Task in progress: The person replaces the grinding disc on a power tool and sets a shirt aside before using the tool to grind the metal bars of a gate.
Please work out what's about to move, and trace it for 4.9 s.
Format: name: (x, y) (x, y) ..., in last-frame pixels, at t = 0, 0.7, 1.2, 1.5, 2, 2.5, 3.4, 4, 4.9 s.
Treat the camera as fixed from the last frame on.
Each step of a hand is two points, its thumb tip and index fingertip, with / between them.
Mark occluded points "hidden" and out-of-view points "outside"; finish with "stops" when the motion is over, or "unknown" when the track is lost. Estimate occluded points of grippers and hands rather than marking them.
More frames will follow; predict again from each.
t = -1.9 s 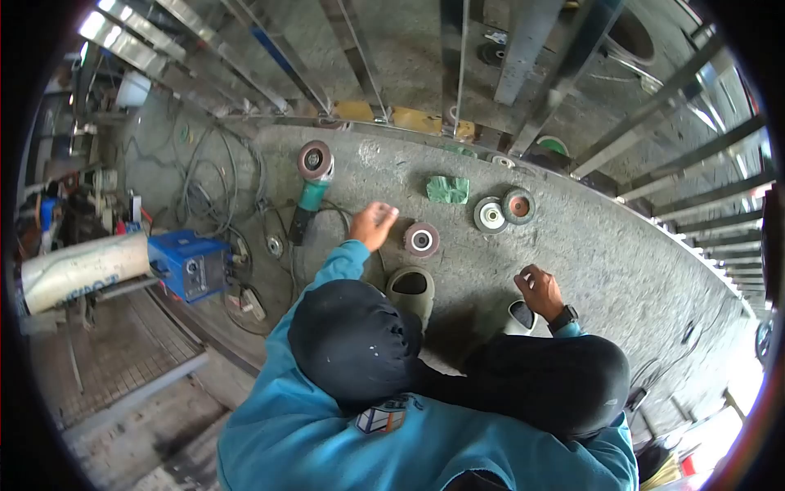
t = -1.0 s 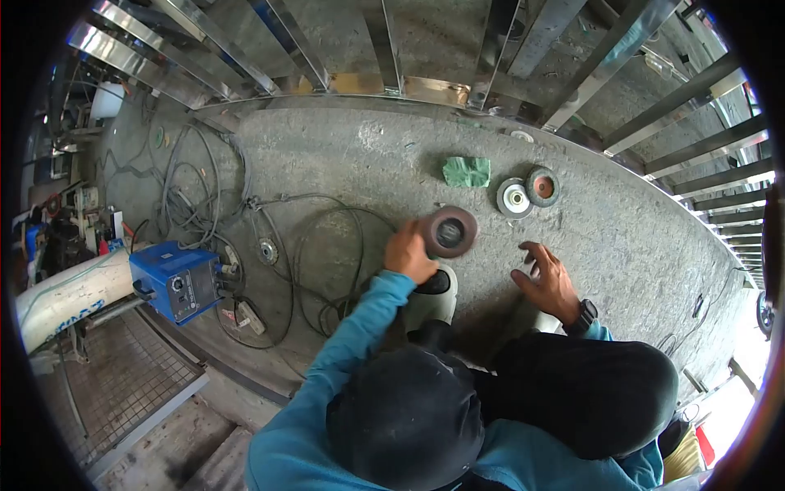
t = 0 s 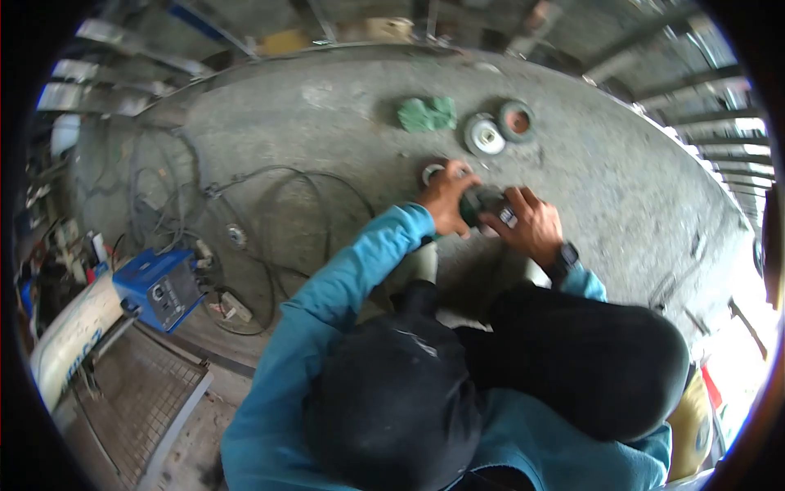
green angle grinder: (476, 206) (469, 193) (469, 197) (464, 196) (461, 190) (461, 190) (465, 203) (380, 182) (442, 194)
worn flap disc with blue-gray back: (505, 214) (507, 192) (499, 204) (506, 203) (510, 196) (508, 194) (548, 193) (533, 167) (533, 167)
reddish flap disc with silver ring: (433, 174) (433, 174) (433, 174) (433, 174) (433, 174) (433, 174) (433, 174) (433, 174) (477, 178)
small metal lock nut: (508, 215) (504, 209) (501, 205) (500, 203) (505, 198) (499, 195) (539, 194) hidden hidden
left hand: (463, 234)/(477, 181) (463, 217)/(474, 168) (462, 221)/(476, 172) (466, 218)/(474, 169) (462, 216)/(471, 166) (463, 217)/(477, 164) (443, 224)/(461, 173) (382, 205)/(367, 155) (451, 211)/(448, 148)
right hand: (485, 219)/(508, 195) (475, 203)/(514, 175) (480, 226)/(489, 180) (473, 267)/(454, 251) (491, 234)/(496, 208) (502, 211)/(498, 193) (561, 188)/(555, 184) (478, 178)/(473, 160) (492, 182)/(490, 176)

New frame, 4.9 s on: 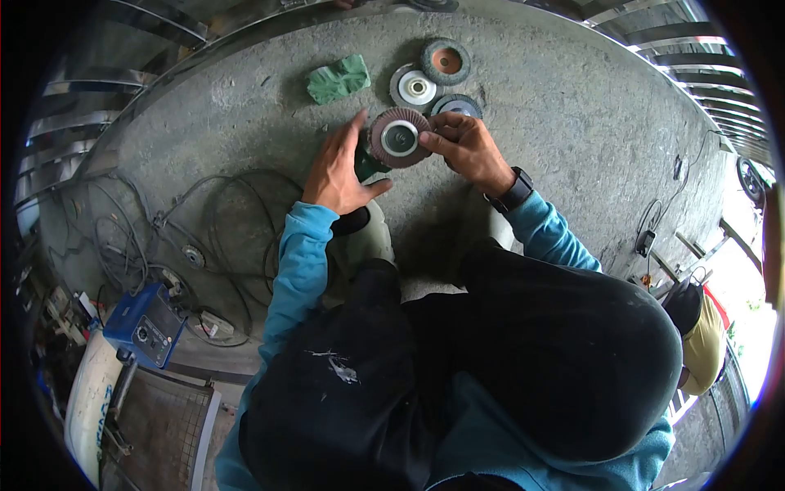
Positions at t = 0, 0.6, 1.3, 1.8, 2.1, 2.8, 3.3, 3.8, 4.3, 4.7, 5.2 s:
green angle grinder: (365, 164) (378, 164) (379, 163) (379, 162) (378, 162) (374, 157) (379, 148) (381, 148) (383, 169) stops
reddish flap disc with silver ring: (400, 137) (405, 139) (403, 139) (402, 139) (404, 138) (404, 139) (404, 163) (423, 156) (405, 142) stops
small metal lock nut: hidden (455, 124) (411, 142) (403, 140) (404, 140) (404, 139) (423, 151) (442, 163) (442, 163) (451, 166) (404, 147)
left hand: (385, 179)/(365, 111) (416, 161)/(401, 113) (417, 161)/(401, 112) (418, 162)/(401, 112) (411, 163)/(399, 110) (410, 175)/(390, 105) (387, 180)/(386, 120) (389, 180)/(388, 117) (412, 167)/(413, 126) (419, 167)/(408, 116) (411, 168)/(408, 116)
right hand: (421, 137)/(420, 130) (454, 130)/(446, 112) (428, 138)/(425, 124) (409, 154)/(403, 135) (417, 142)/(427, 130) (415, 157)/(412, 136) (416, 148)/(408, 118) (438, 156)/(439, 134) (434, 160)/(435, 137) (449, 164)/(447, 151) (415, 166)/(416, 151)

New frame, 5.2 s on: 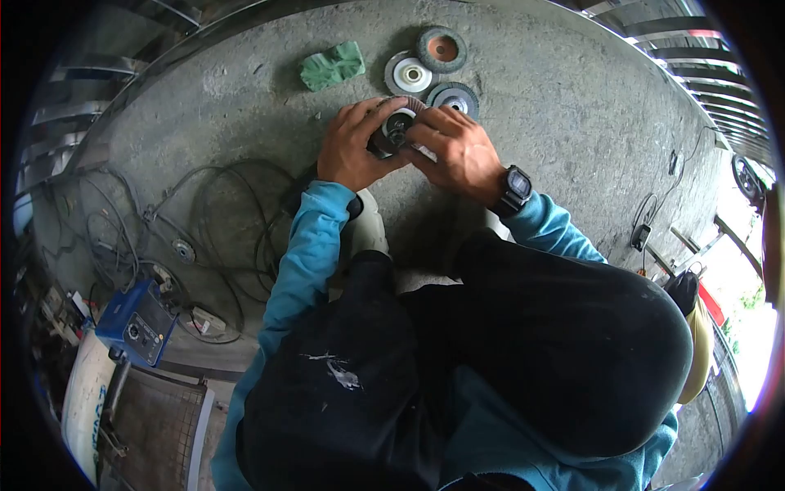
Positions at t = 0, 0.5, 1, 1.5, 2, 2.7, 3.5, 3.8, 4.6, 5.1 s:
green angle grinder: (375, 150) (374, 147) (375, 147) (374, 148) (367, 142) (384, 149) (379, 122) hidden hidden (359, 131)
reddish flap disc with silver ring: (399, 126) (397, 125) (398, 126) (397, 125) (398, 125) (410, 147) (387, 115) hidden hidden hidden
small metal lock nut: (400, 130) (398, 127) (400, 125) (397, 124) (400, 125) (415, 151) hidden hidden hidden hidden
left hand: (407, 155)/(403, 101) (410, 151)/(405, 98) (409, 152)/(402, 98) (414, 154)/(404, 99) (390, 166)/(386, 100) (400, 176)/(394, 118) (403, 146)/(389, 96) (401, 136)/(383, 91) (395, 131)/(370, 83) (354, 158)/(335, 116)
right hand: (411, 152)/(412, 136) (410, 138)/(402, 119) (409, 137)/(399, 120) (410, 140)/(409, 125) (414, 128)/(405, 84) (422, 148)/(425, 121) (378, 100)/(395, 99) (364, 143)/(364, 121) (354, 119)/(367, 99) (366, 77)/(387, 89)

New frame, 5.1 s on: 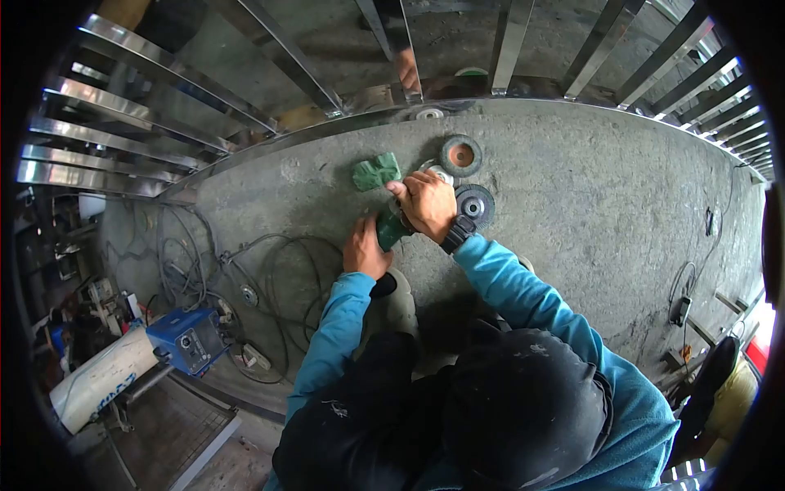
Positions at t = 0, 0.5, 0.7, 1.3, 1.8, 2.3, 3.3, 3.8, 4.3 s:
green angle grinder: (391, 226) (486, 222) (498, 225) (479, 115) (346, 112) (405, 181) hidden (753, 147) (688, 96)
reddish flap disc with silver ring: hidden (476, 117) (529, 116) outside (330, 44) hidden hidden hidden hidden
small metal lock nut: hidden (468, 114) (510, 117) outside hidden hidden hidden hidden hidden
left hand: (392, 246)/(377, 212) (505, 275)/(490, 193) (493, 299)/(485, 184) (490, 271)/(483, 161) (448, 336)/(482, 267) (409, 309)/(450, 291) unknown
right hand: (390, 187)/(409, 194) (500, 213)/(462, 173) (523, 257)/(480, 145) (275, 128)/outside (305, 119)/(402, 9) (426, 276)/(460, 121) unknown

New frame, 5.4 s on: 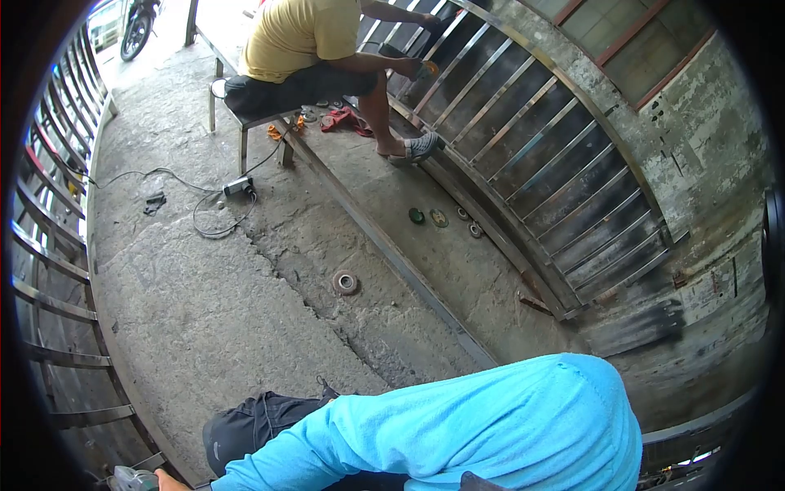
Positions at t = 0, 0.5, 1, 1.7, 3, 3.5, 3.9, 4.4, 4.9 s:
green angle grinder: (133, 480) (133, 483) (134, 484) (137, 488) (135, 482) (135, 479) outside (224, 458) (248, 469)
reddish flap disc with silver ring: hidden hidden hidden hidden hidden hidden hidden (196, 435) (226, 436)
small metal lock nut: hidden hidden hidden hidden hidden hidden hidden (194, 435) (226, 436)
left hand: (232, 463)/(216, 449) (232, 465)/(216, 451) (231, 467)/(216, 453) (230, 471)/(216, 457) (227, 476)/(213, 461) (223, 477)/(211, 464) outside (274, 472)/(243, 467) (303, 486)/(271, 483)
right hand: outside outside/(155, 489) outside/(151, 485) outside/(155, 490) outside/(154, 481) outside/(153, 476) outside/(128, 461) unknown

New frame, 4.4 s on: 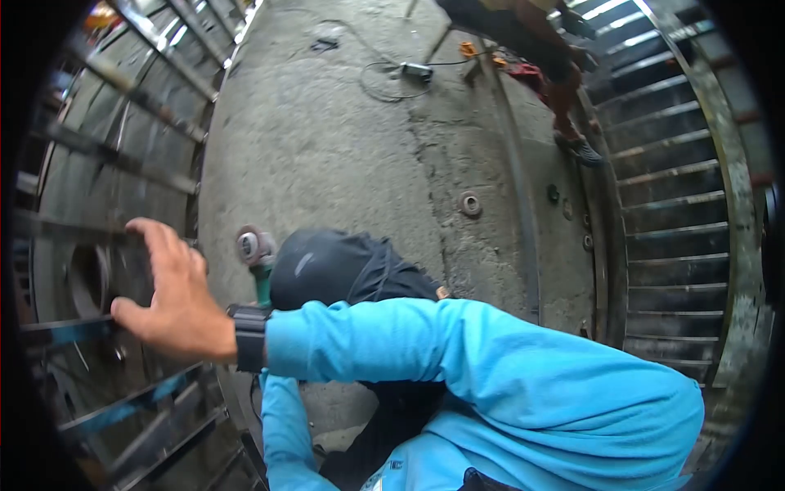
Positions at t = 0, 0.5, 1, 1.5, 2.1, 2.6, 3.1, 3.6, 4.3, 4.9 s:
green angle grinder: (263, 280) (278, 305) (278, 305) hidden hidden hidden hidden hidden hidden hidden
reddish flap disc with silver ring: (250, 244) (280, 262) (280, 262) hidden hidden hidden hidden hidden hidden hidden
small metal lock nut: (248, 244) (280, 262) (280, 262) hidden hidden hidden hidden hidden hidden hidden
black T-shirt with orange lettering: hidden hidden (633, 75) (633, 75) (633, 75) (633, 75) (643, 66) (715, 76) hidden hidden
left hand: (303, 321)/(274, 300) (315, 353)/(286, 332) outside outside/(277, 139) outside (637, 21)/(621, 37) (705, 68)/(702, 80) (683, 49)/(669, 42) unknown
right hand: (130, 306)/(141, 220) (124, 394)/(126, 344) (670, 325)/(615, 329) (743, 171)/(735, 188) (716, 136)/(715, 141) (693, 53)/(695, 60) (679, 57)/(678, 58) unknown

